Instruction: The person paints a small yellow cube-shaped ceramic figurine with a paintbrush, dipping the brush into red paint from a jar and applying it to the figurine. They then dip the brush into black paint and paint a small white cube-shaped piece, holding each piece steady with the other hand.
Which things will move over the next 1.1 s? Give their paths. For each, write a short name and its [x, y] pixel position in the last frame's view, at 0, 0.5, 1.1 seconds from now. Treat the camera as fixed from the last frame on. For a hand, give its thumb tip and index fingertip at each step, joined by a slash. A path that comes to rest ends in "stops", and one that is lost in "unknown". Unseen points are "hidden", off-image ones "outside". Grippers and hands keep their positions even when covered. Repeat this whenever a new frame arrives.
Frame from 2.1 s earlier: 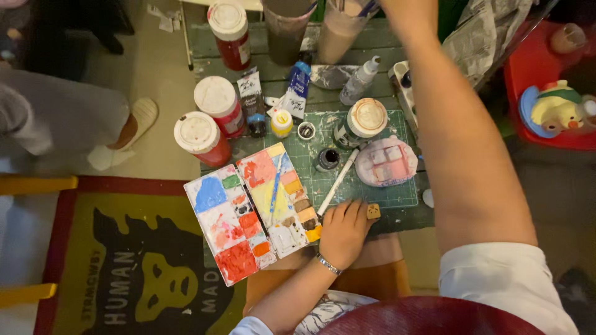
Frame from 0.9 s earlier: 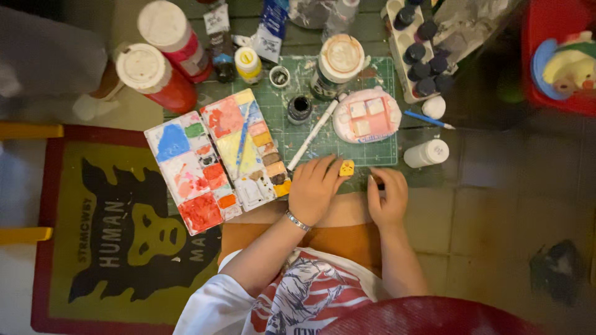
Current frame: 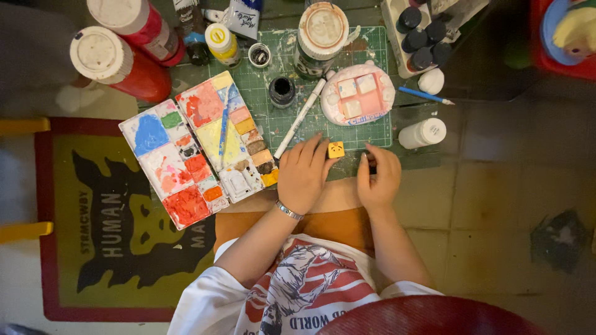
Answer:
left hand: [335, 160]/[326, 139] [338, 152]/[325, 128] [339, 151]/[331, 128]

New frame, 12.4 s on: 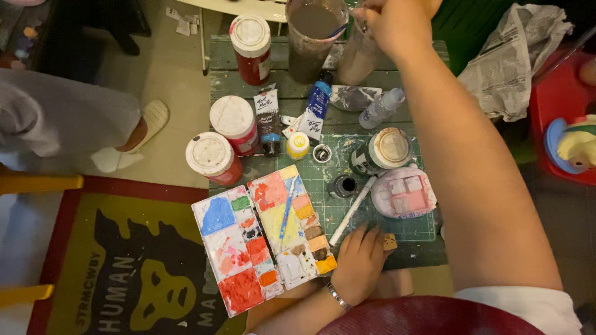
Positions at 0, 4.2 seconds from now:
right hand: [355, 10]/[361, 4] [454, 16]/[460, 18]

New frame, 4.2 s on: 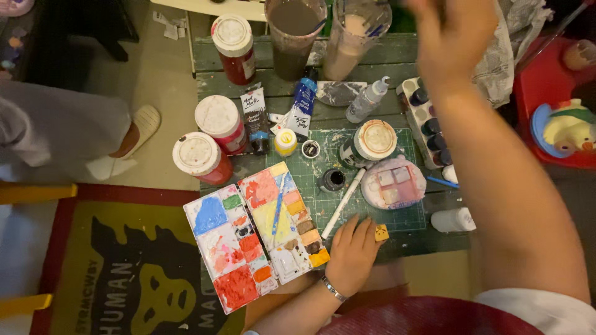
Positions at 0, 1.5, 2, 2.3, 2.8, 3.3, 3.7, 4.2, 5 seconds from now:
red paint jar: [210, 165] [210, 165] [210, 165] [210, 165] [210, 165] [202, 153] [185, 168] [398, 329] [400, 330]
white jar lid with red paint inside: [196, 154] [196, 154] [196, 154] [196, 154] [196, 154] [185, 138] [163, 164] outside outside
thin dark blue paintbrush: hidden hidden [486, 288] [506, 281] [513, 273] [547, 302] outside [465, 313] [473, 296]
left hand: [381, 242]/[373, 221] [373, 232]/[368, 213] [372, 232]/[362, 208] [373, 234]/[363, 208] [364, 254]/[360, 232] [212, 157]/[159, 131] [202, 163]/[139, 154] outside/[405, 298] outside/[407, 299]
right hand: [424, 7]/[430, 9] [538, 295]/[545, 298] [479, 280]/[489, 290] [505, 289]/[509, 288] [528, 288]/[530, 285] outside/[564, 316] [558, 334]/[549, 328] outside/[445, 334] outside/[418, 314]

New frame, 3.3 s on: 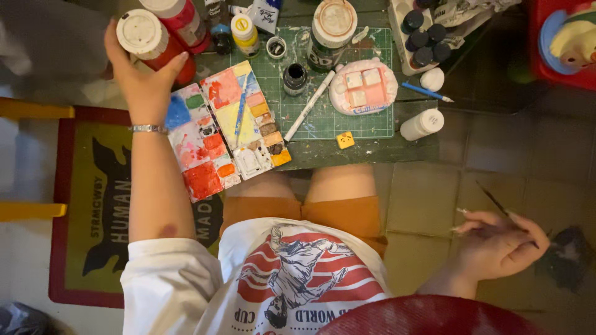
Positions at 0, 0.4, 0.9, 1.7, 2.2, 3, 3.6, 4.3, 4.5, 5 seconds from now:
red paint jar: [165, 54] [139, 60] [347, 222] [351, 226] [346, 219] [311, 242] [318, 238] [332, 229] [327, 209] [317, 202]
white jar lid with red paint inside: [141, 32] [109, 49] [371, 224] [373, 228] [367, 221] [344, 244] [355, 231] [367, 233] [379, 186] [378, 142]
thin dark blue paintbrush: [504, 210] [503, 240] [413, 210] [428, 200] [428, 199] [380, 209] [398, 194] [414, 195] [457, 173] [444, 164]
left hand: [178, 62]/[114, 24] [159, 59]/[86, 39] [362, 240]/[358, 198] [359, 248]/[363, 201] [353, 238]/[355, 195] [319, 268]/[328, 236] [331, 253]/[349, 228] [335, 257]/[346, 209] [332, 238]/[332, 189] [327, 226]/[316, 177]
right hand: [527, 237]/[518, 223] [504, 234]/[498, 231] [343, 234]/[389, 227] [351, 247]/[374, 217] [344, 245]/[365, 213] [354, 260]/[341, 240] [361, 263]/[356, 233] [369, 253]/[369, 230] [374, 207]/[385, 198] [359, 154]/[386, 152]

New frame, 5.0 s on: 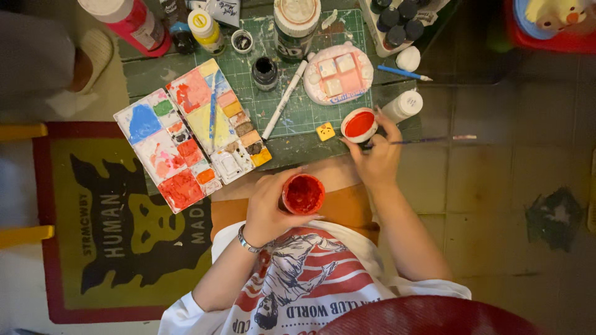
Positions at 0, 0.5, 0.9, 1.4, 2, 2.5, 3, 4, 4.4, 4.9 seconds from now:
red paint jar: [303, 195] [306, 192] [322, 192] [324, 193] [326, 194] [305, 177] [301, 135] [305, 114] stops
thin dark blue paintbrush: [428, 140] [454, 163] [415, 195] [351, 221] [353, 222] [431, 200] [439, 179] [403, 163] [405, 168] [390, 170]
left hand: [317, 216]/[300, 168] [322, 214]/[300, 166] [330, 206]/[314, 164] [327, 204]/[317, 171] [327, 204]/[319, 173] [317, 189]/[293, 151] [321, 148]/[283, 111] [319, 172]/[299, 154] [356, 185]/[360, 162] [357, 174]/[358, 149]
right hand: [343, 139]/[369, 134] [371, 167]/[388, 168] [458, 283]/[446, 230] [356, 255]/[358, 241] [352, 248]/[358, 235] [530, 223]/[476, 231] [511, 210]/[478, 210] [422, 168]/[421, 171] [422, 177]/[422, 177] [400, 179]/[397, 174]

